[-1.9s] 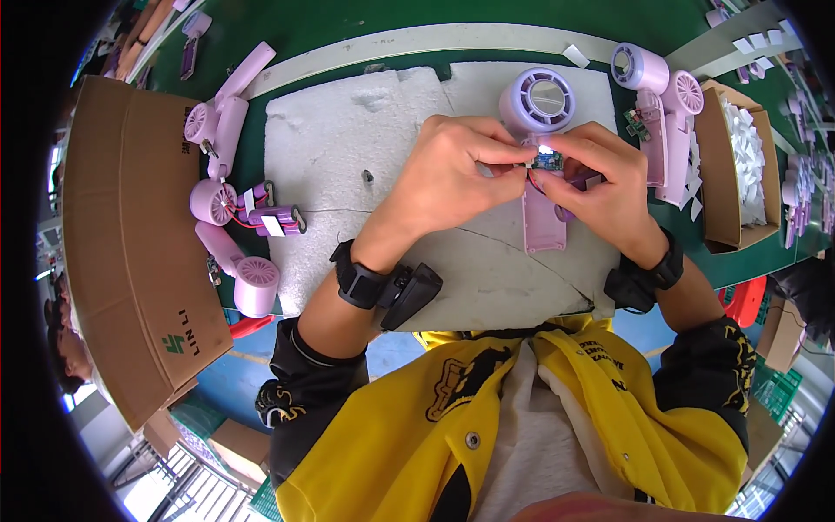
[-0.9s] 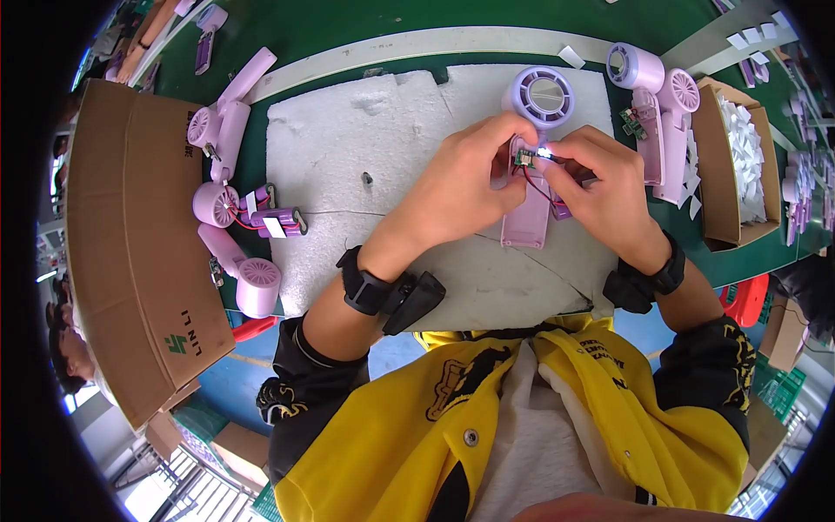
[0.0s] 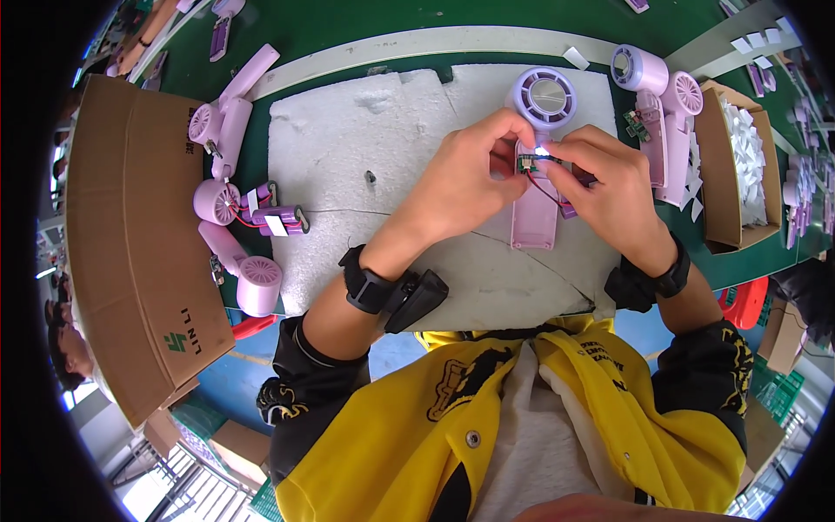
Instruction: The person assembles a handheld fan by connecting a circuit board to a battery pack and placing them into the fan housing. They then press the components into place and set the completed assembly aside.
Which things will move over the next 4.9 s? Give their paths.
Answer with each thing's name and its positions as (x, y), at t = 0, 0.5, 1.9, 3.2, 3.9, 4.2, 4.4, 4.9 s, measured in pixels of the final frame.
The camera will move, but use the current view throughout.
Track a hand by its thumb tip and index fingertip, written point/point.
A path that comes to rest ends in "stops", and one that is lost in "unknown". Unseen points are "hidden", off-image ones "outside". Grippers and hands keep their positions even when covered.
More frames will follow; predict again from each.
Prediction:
pink handheld fan housing: (539, 146) (527, 151) (544, 168) (540, 137) (530, 139) stops
purple battery pack: (570, 207) (576, 197) (576, 197) (576, 197) (575, 191) stops
small green circuit board: (535, 162) (526, 167) hidden (540, 145) (528, 153) (529, 155) (524, 154) (522, 155)
pink handheld fan housing: hidden hidden outside (262, 128) stops
left hand: (521, 180)/(528, 147) (511, 166)/(530, 154) (524, 203)/(552, 180) (529, 164)/(557, 140) (512, 168)/(541, 143) (516, 172)/(542, 144) (512, 171)/(536, 144) (509, 169)/(533, 144)
right hand: (549, 167)/(550, 150) (541, 169)/(549, 151) outside (486, 82)/(490, 69) (586, 208)/(593, 205) (595, 204)/(600, 200) (593, 205)/(598, 199) (594, 205)/(592, 197)

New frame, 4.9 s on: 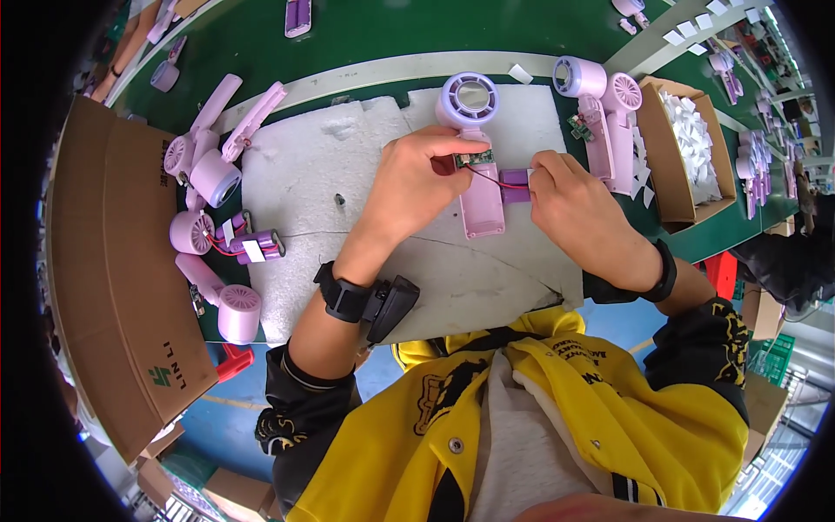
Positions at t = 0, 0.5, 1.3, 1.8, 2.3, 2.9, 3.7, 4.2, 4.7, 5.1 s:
pink handheld fan housing: (475, 144) (471, 148) (453, 141) (462, 150) (463, 153) (459, 125) (474, 131) (471, 128) (474, 149) (472, 158)
purple battery pack: (522, 185) (530, 186) (530, 186) (575, 199) (583, 189) (502, 213) (491, 206) (484, 195) (484, 203) (486, 209)
small green circuit board: (474, 158) (475, 159) (468, 153) (508, 156) (511, 160) (492, 168) (488, 169) (480, 164) (473, 167) (484, 162)
left hand: (463, 172)/(483, 146) (459, 174)/(482, 144) (449, 168)/(471, 139) (506, 177)/(518, 146) (514, 181)/(522, 155) (479, 180)/(494, 155) (472, 180)/(494, 151) (479, 200)/(488, 153) stops
right hand: (547, 196)/(545, 187) (690, 129)/(692, 120) (544, 218)/(525, 190) (585, 210)/(549, 146) (605, 229)/(554, 145) (518, 257)/(500, 183) (503, 253)/(500, 199) (496, 248)/(497, 189) (486, 242)/(486, 168) (496, 237)/(488, 177)

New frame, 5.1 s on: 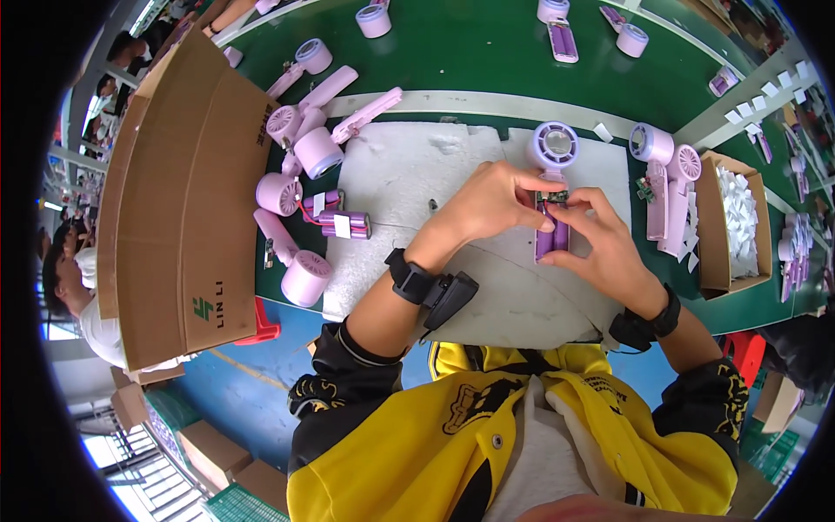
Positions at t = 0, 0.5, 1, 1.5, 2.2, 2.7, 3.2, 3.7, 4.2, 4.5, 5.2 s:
pink handheld fan housing: (553, 183) (532, 95) (491, 31) (491, 31) (491, 31) (491, 31) (491, 31) hidden hidden hidden hidden
purple battery pack: (553, 232) (548, 120) (490, 60) (490, 60) (490, 60) (490, 60) (490, 60) hidden hidden hidden hidden
purple battery pack: (343, 224) (343, 224) (354, 228) (408, 67) (417, 8) (624, 144) (606, 201) (580, 232) (569, 240) (573, 239) (593, 233)
pink handheld fan housing: (299, 69) (299, 69) (299, 69) (299, 69) (396, 19) (590, 186) (560, 183) stops
small green circuit board: hidden hidden hidden hidden hidden hidden hidden (526, 218) (524, 211) (534, 221) (525, 200)
left hand: (545, 229)/(557, 190) (554, 186)/(552, 154) (563, 211)/(570, 188) (573, 188)/(576, 183) (591, 186)/(592, 189) (598, 160)/(587, 156) (561, 216)/(561, 203) (530, 231)/(536, 210) (516, 223)/(536, 210) (512, 224)/(537, 212) (521, 223)/(534, 206)
right hand: (550, 266)/(555, 211) (568, 145)/(569, 97) (378, 236)/(382, 216) (396, 74)/(403, 68) (418, 21)/(420, 5) (629, 163)/(617, 135) (589, 210)/(599, 191) (558, 228)/(572, 217) (553, 236)/(559, 224) (553, 237)/(560, 223) (550, 257)/(569, 218)

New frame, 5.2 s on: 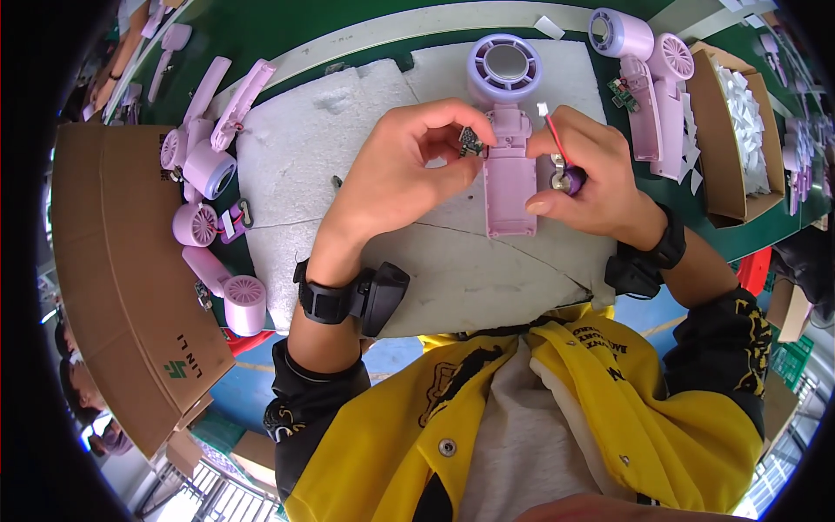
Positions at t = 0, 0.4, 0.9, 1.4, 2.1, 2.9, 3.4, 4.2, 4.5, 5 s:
purple battery pack: (569, 179) (554, 185) hidden hidden hidden (553, 167) stops
small green circuit board: (472, 141) (471, 142) (469, 142) (476, 138) (482, 131) (508, 133) (511, 133) (516, 140) stops
left hand: (474, 170)/(486, 146) (494, 160)/(495, 147) (482, 168)/(493, 147) (476, 166)/(494, 129) (473, 158)/(491, 119) (484, 153)/(502, 117) (483, 149)/(499, 121) (487, 162)/(502, 132) stops
right hand: (519, 209)/(535, 152) (505, 188)/(522, 171) (514, 168)/(509, 150) (515, 170)/(513, 159) (511, 164)/(515, 151) (510, 152)/(516, 114) (510, 150)/(525, 119) (519, 156)/(516, 115) (521, 153)/(513, 115) (519, 154)/(506, 116)

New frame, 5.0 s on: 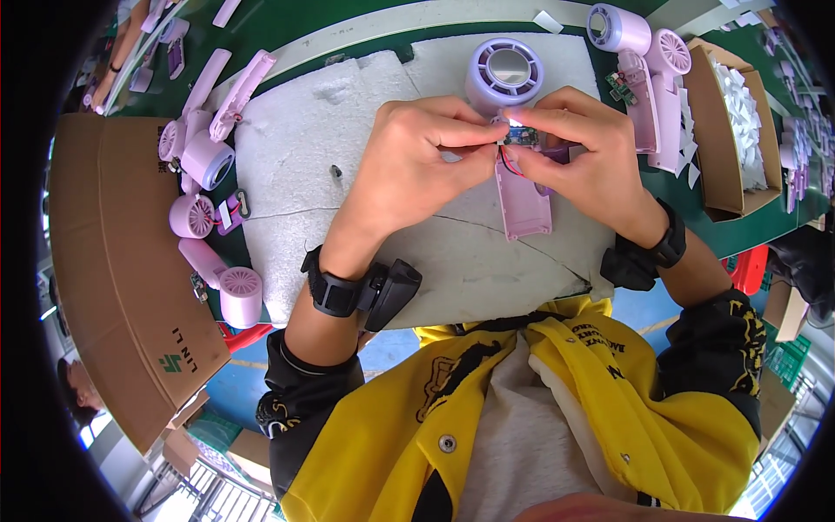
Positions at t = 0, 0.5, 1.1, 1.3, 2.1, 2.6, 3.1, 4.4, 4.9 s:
purple battery pack: (553, 162) (551, 159) (564, 168) (566, 168) (568, 163) (567, 166) (565, 177) (542, 153) (537, 153)
pink handheld fan housing: (514, 125) (513, 125) (514, 125) (514, 126) (514, 126) (514, 127) (512, 130) (481, 109) (482, 108)
small green circuit board: (518, 136) (517, 133) (516, 137) (517, 140) (515, 144) (514, 144) (516, 152) (482, 124) (480, 123)
left hand: (491, 156)/(505, 128) (490, 152)/(502, 128) (487, 160)/(506, 127) (489, 160)/(506, 128) (487, 160)/(506, 129) (487, 157)/(506, 129) (491, 149)/(513, 138) (467, 145)/(496, 114) (468, 145)/(494, 116)
right hand: (520, 150)/(508, 112) (519, 148)/(508, 110) (531, 146)/(524, 121) (530, 150)/(523, 125) (535, 155)/(528, 131) (535, 157)/(527, 130) (529, 155)/(533, 120) (564, 171)/(569, 158) (562, 170)/(570, 166)

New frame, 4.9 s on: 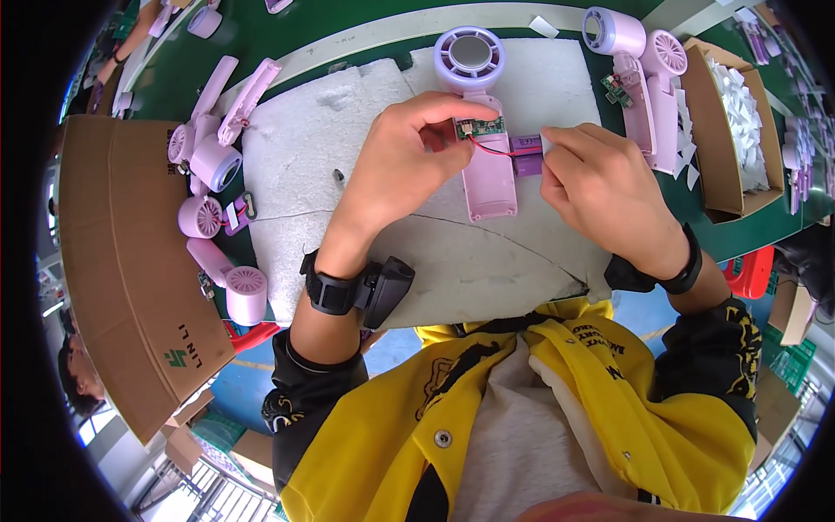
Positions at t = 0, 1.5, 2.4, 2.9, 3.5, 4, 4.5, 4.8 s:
purple battery pack: (535, 155) (554, 161) (554, 155) (597, 169) (595, 173) (553, 181) (522, 185) (523, 181)
pink handheld fan housing: (480, 112) (493, 116) (491, 106) (515, 107) (522, 109) (512, 115) (498, 120) (497, 118)
small green circuit board: (479, 127) (495, 133) (493, 121) (523, 119) (530, 121) (518, 131) stops
white adhesive backing paper: (548, 145) (566, 156) hidden hidden hidden hidden hidden hidden
left hand: (467, 148)/(493, 119) (480, 155)/(505, 126) (485, 139)/(506, 110) (527, 144)/(534, 111) (532, 142)/(541, 111) (518, 149)/(528, 121) (497, 145)/(514, 119) (496, 143)/(516, 118)
right hand: (560, 172)/(567, 168) (583, 166)/(586, 154) (554, 177)/(541, 141) (607, 181)/(563, 110) (616, 218)/(572, 134) (573, 236)/(549, 139) (541, 228)/(520, 154) (541, 219)/(524, 167)

